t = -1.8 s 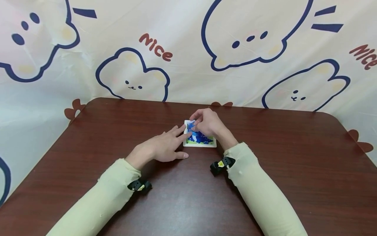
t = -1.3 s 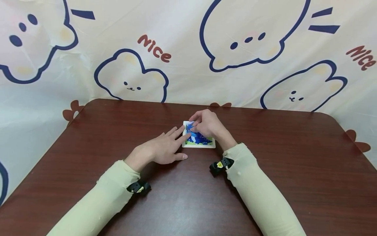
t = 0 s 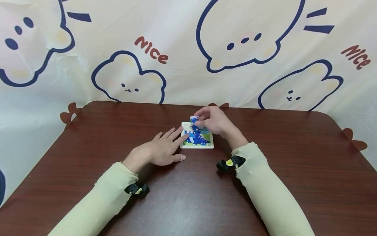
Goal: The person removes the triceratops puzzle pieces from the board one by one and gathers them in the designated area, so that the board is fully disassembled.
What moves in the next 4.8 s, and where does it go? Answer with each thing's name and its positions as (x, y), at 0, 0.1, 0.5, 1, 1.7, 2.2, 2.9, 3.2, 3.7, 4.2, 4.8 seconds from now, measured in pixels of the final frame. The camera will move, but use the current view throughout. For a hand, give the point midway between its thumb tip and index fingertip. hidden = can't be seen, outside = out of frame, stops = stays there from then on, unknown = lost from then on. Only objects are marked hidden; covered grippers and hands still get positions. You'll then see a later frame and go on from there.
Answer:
blue and pale pink corner puzzle piece: (194, 120) (196, 119) (207, 118) (218, 118) (226, 118) (228, 121) (228, 121) (228, 121) (228, 122) hidden hidden
right hand: (192, 120) (194, 119) (205, 118) (215, 118) (224, 118) (225, 121) (226, 121) (226, 121) (225, 121) (215, 118) (198, 124)

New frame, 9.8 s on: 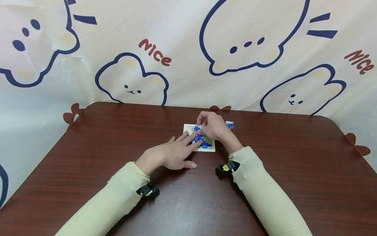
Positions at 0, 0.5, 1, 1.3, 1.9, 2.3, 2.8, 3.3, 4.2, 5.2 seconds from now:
blue edge puzzle piece with side tabs: (198, 128) (197, 128) (197, 129) (197, 129) (202, 123) (206, 120) (212, 116) (224, 117) (240, 124) (242, 126)
right hand: (194, 128) (193, 128) (192, 129) (194, 129) (198, 124) (203, 120) (210, 117) (221, 118) (238, 124) (239, 126)

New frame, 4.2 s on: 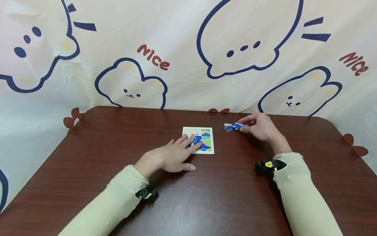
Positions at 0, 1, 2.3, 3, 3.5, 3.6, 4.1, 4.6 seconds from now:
right hand: (236, 126) (238, 128) (212, 126) (199, 131) stops

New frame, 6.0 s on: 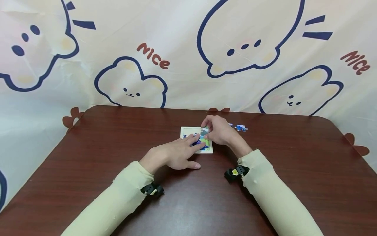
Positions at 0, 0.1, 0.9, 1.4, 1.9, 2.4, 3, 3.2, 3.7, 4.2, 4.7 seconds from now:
corner puzzle piece with mountain and lake: (204, 131) (204, 131) (205, 131) (206, 131) (208, 132) (215, 125) (226, 121) (231, 121) (243, 122) (253, 127) (254, 128)
right hand: (200, 132) (200, 132) (199, 132) (200, 132) (204, 131) (211, 124) (222, 120) (228, 120) (239, 121) (249, 126) (251, 127)

